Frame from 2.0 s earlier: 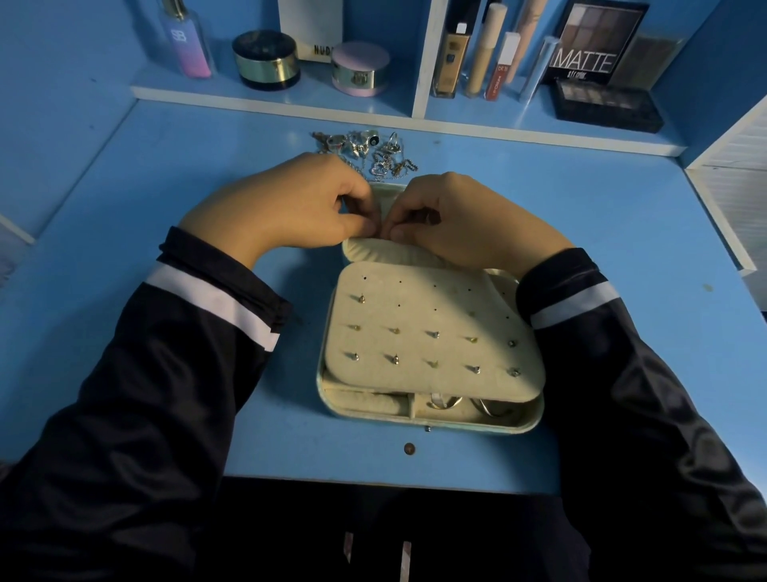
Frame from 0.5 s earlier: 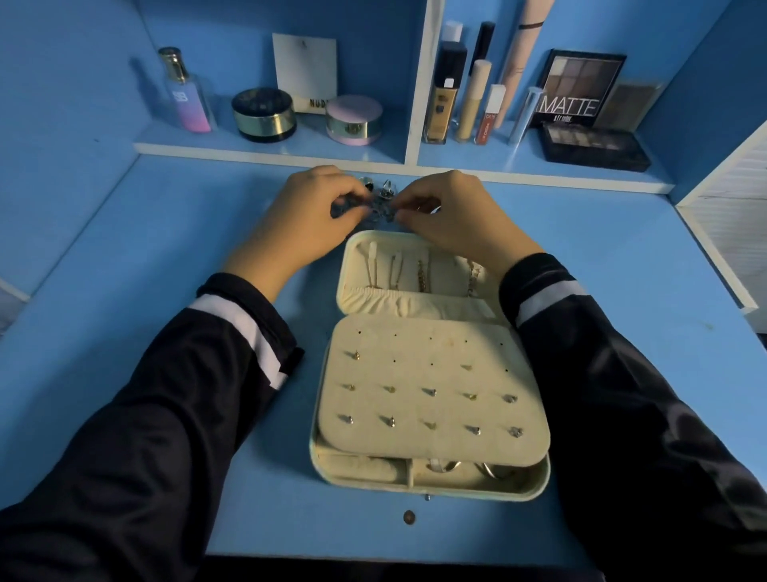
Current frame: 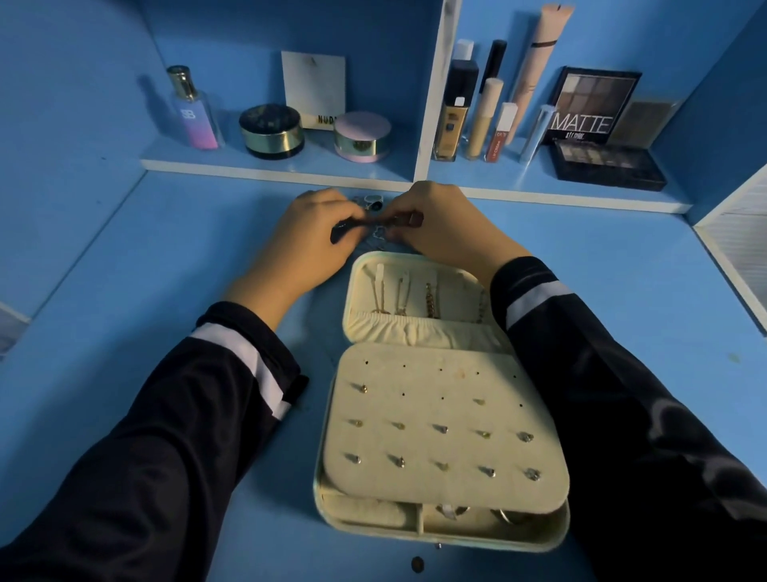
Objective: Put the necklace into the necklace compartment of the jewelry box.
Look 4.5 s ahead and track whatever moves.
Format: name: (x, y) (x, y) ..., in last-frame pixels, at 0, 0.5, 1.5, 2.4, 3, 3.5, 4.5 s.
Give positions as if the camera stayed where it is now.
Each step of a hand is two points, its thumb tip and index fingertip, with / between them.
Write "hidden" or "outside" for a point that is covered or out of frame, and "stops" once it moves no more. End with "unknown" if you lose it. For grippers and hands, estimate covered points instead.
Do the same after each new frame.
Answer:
thin silver necklace with openwork pendant: hidden (381, 232) (388, 194) (404, 145) (410, 151) (409, 150) (458, 289)
left hand: (361, 230)/(361, 219) (355, 227)/(359, 212) (378, 213)/(383, 199) (361, 209)/(371, 202) (337, 207)/(344, 198) (324, 187)/(334, 181) (429, 239)/(440, 228)
right hand: (388, 231)/(375, 219) (393, 232)/(380, 225) (391, 186)/(396, 184) (440, 109)/(446, 114) (487, 100)/(496, 102) (484, 105)/(488, 108) (481, 320)/(473, 307)

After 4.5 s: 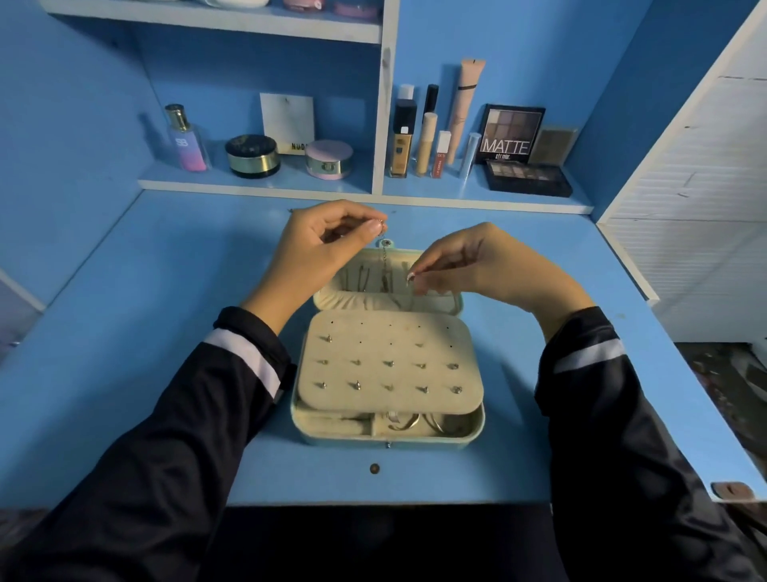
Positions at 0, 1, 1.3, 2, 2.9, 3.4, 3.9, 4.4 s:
thin silver necklace with openwork pendant: (398, 259) (408, 273) (410, 276) (411, 278) (415, 287) stops
left hand: (377, 226)/(384, 218) (384, 220)/(392, 211) (389, 223)/(396, 212) (375, 250)/(386, 246) (390, 252)/(396, 250) (385, 249)/(401, 254) (379, 248)/(395, 254) (407, 279)/(414, 275)
right hand: (419, 285)/(413, 276) (413, 232)/(415, 218) (395, 238)/(403, 226) (407, 241)/(412, 239) (432, 259)/(423, 258) (439, 256)/(422, 263) (437, 258)/(424, 267) (433, 275)/(423, 271)

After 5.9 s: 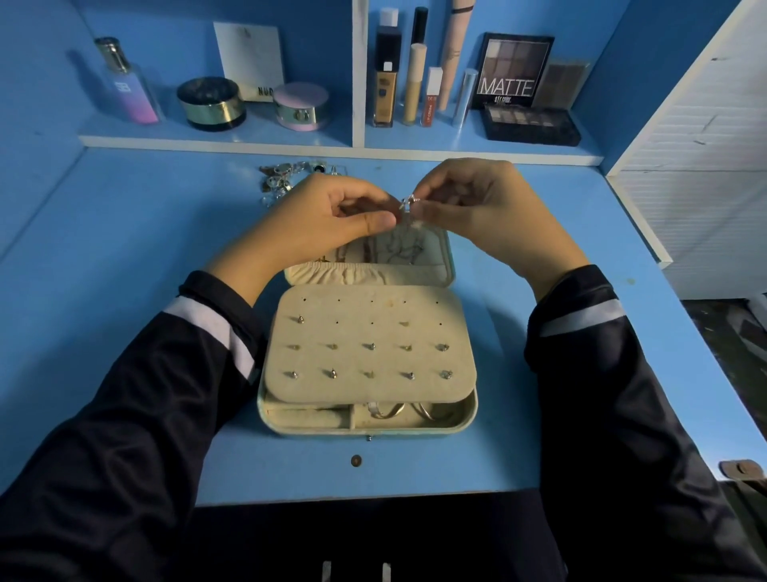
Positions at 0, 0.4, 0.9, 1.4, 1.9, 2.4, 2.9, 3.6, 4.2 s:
thin silver necklace with openwork pendant: (406, 214) (411, 197) (411, 186) (423, 203) (402, 232) (394, 252) (394, 258) stops
left hand: (397, 224)/(403, 205) (415, 233)/(418, 224) (374, 224)/(377, 217) (389, 255)/(397, 249) (383, 252)/(398, 239) (378, 246)/(390, 239) (382, 252)/(387, 254) (387, 251)/(394, 258) (391, 255)/(395, 263)
right hand: (410, 210)/(415, 207) (419, 179)/(420, 177) (450, 154)/(446, 157) (439, 165)/(437, 165) (410, 214)/(410, 209) (398, 247)/(396, 242) (413, 256)/(401, 258) (418, 253)/(407, 257) (414, 258)/(405, 263)

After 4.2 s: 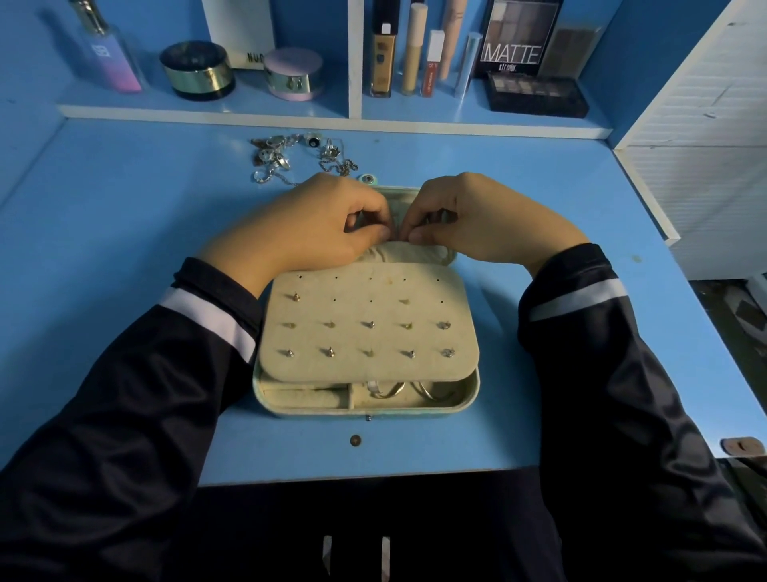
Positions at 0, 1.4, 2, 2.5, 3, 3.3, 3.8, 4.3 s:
dark beaded chain necklace: (337, 160) (337, 160) (337, 160) (333, 159) (342, 154) (338, 140) (332, 115) (371, 116)
left hand: (390, 232)/(395, 239) (343, 172)/(357, 168) (271, 146)/(278, 139) (285, 155)/(294, 145) (308, 174)/(311, 166) (320, 144)/(320, 128) (336, 134)/(338, 124) (343, 156)/(348, 143)
right hand: (414, 234)/(405, 240) (401, 175)/(390, 171) (351, 155)/(347, 154) (359, 155)/(353, 158) (363, 126)/(358, 130) (339, 97)/(340, 102) (336, 53)/(338, 54) (408, 63)/(410, 70)

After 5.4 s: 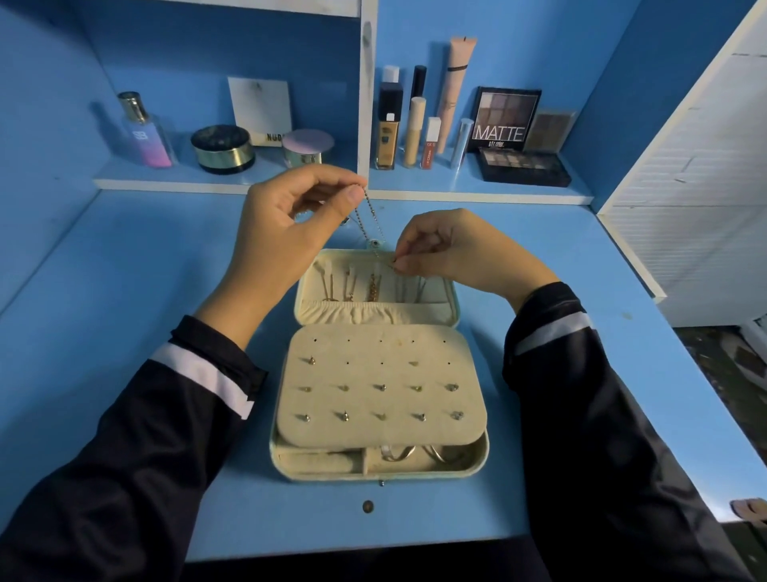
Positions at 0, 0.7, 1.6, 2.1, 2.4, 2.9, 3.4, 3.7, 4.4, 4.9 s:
dark beaded chain necklace: (370, 226) (370, 242) (396, 254) (403, 290) (403, 289) (401, 289) (401, 290) (401, 291) (402, 296) (394, 291)
left hand: (356, 190)/(363, 177) (365, 196)/(368, 168) (380, 229)/(382, 218) (391, 263)/(396, 253) (383, 256)/(391, 248) (389, 258)/(393, 253) (392, 258)/(393, 254) (378, 258)/(386, 257) (384, 276)/(394, 261) (384, 276)/(397, 263)
right hand: (398, 266)/(402, 261) (371, 221)/(379, 208) (410, 221)/(415, 216) (429, 264)/(424, 257) (419, 260)/(418, 261) (434, 257)/(417, 261) (435, 256)/(418, 261) (430, 262)/(410, 270) (413, 290)/(410, 282) (404, 313)/(399, 305)

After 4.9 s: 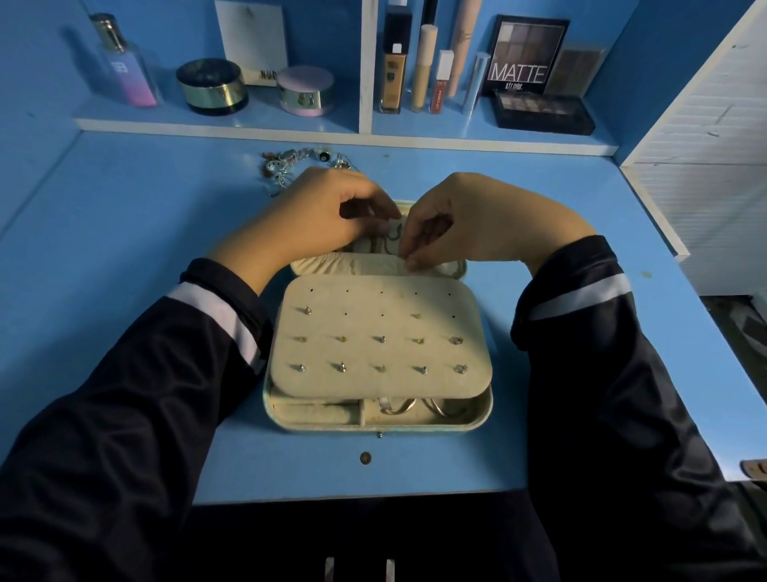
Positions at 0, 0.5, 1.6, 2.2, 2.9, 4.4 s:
dark beaded chain necklace: (397, 242) (413, 227) (408, 241) stops
left hand: (386, 227)/(401, 212) (405, 228)/(415, 203) (398, 240)/(406, 230) (392, 232)/(388, 225) (400, 239)/(395, 243) (370, 195)/(374, 200)
right hand: (407, 265)/(402, 257) (418, 200)/(415, 197) (416, 240)/(412, 234) (427, 248)/(417, 250) (428, 245)/(417, 247) (412, 216)/(401, 219)

